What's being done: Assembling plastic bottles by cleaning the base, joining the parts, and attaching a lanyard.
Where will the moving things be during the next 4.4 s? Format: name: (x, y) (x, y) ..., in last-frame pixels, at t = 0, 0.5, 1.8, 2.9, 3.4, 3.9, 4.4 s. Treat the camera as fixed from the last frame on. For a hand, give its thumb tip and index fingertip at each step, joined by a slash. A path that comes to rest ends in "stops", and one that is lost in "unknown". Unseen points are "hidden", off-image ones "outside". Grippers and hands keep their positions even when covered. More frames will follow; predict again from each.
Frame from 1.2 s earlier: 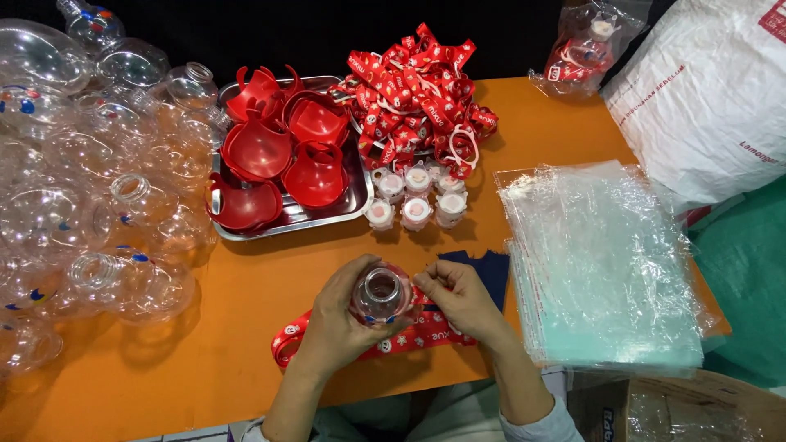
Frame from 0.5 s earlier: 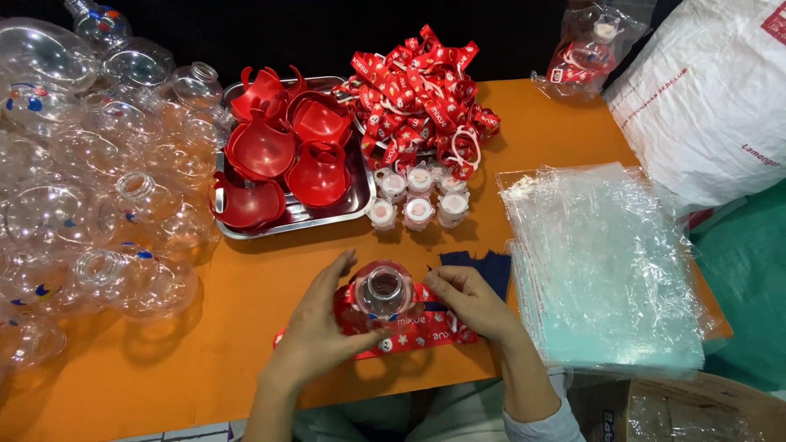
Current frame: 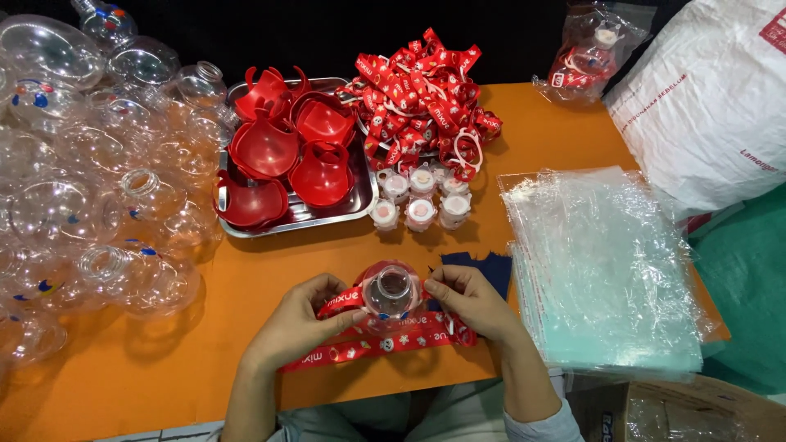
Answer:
clear plastic bottle with red base: (389, 296) (390, 299) (410, 300) (410, 300) (418, 293) stops
red printed lanyard: (381, 340) (380, 342) (368, 315) (376, 317) (386, 314) (391, 307) (392, 306)
left hand: (365, 313)/(353, 304) (356, 297)/(354, 310) (278, 319)/(279, 287) (278, 314)/(288, 298) (284, 298)/(293, 285) (306, 289)/(305, 261) (302, 284)/(304, 273)
right hand: (426, 284)/(430, 299) (420, 280)/(423, 297) (482, 290)/(475, 280) (491, 286)/(492, 258) (497, 252)/(496, 250) (496, 253)/(494, 239) (494, 266)/(496, 247)

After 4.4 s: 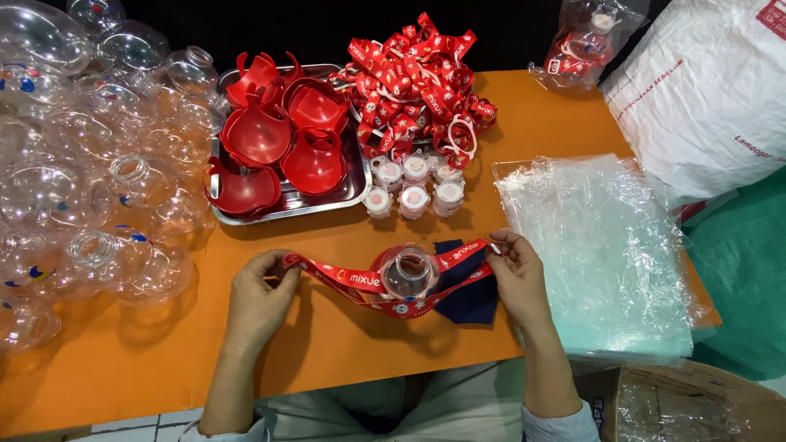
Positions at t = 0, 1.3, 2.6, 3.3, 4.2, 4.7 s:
clear plastic bottle with red base: (407, 277) (407, 277) (399, 270) (374, 304) (362, 337) (340, 334)
red printed lanyard: (386, 292) (379, 303) (397, 291) (377, 318) (374, 342) (364, 335)
left hand: (296, 270)/(298, 259) (391, 341)/(386, 340) (362, 251)/(372, 242) (363, 269)/(380, 245) (381, 263)/(387, 235) (380, 374)/(311, 292)
right hand: (488, 252)/(490, 234) (456, 313)/(448, 307) (442, 255)/(420, 248) (402, 277)/(398, 284) (402, 316)/(375, 299) (388, 319)/(383, 316)

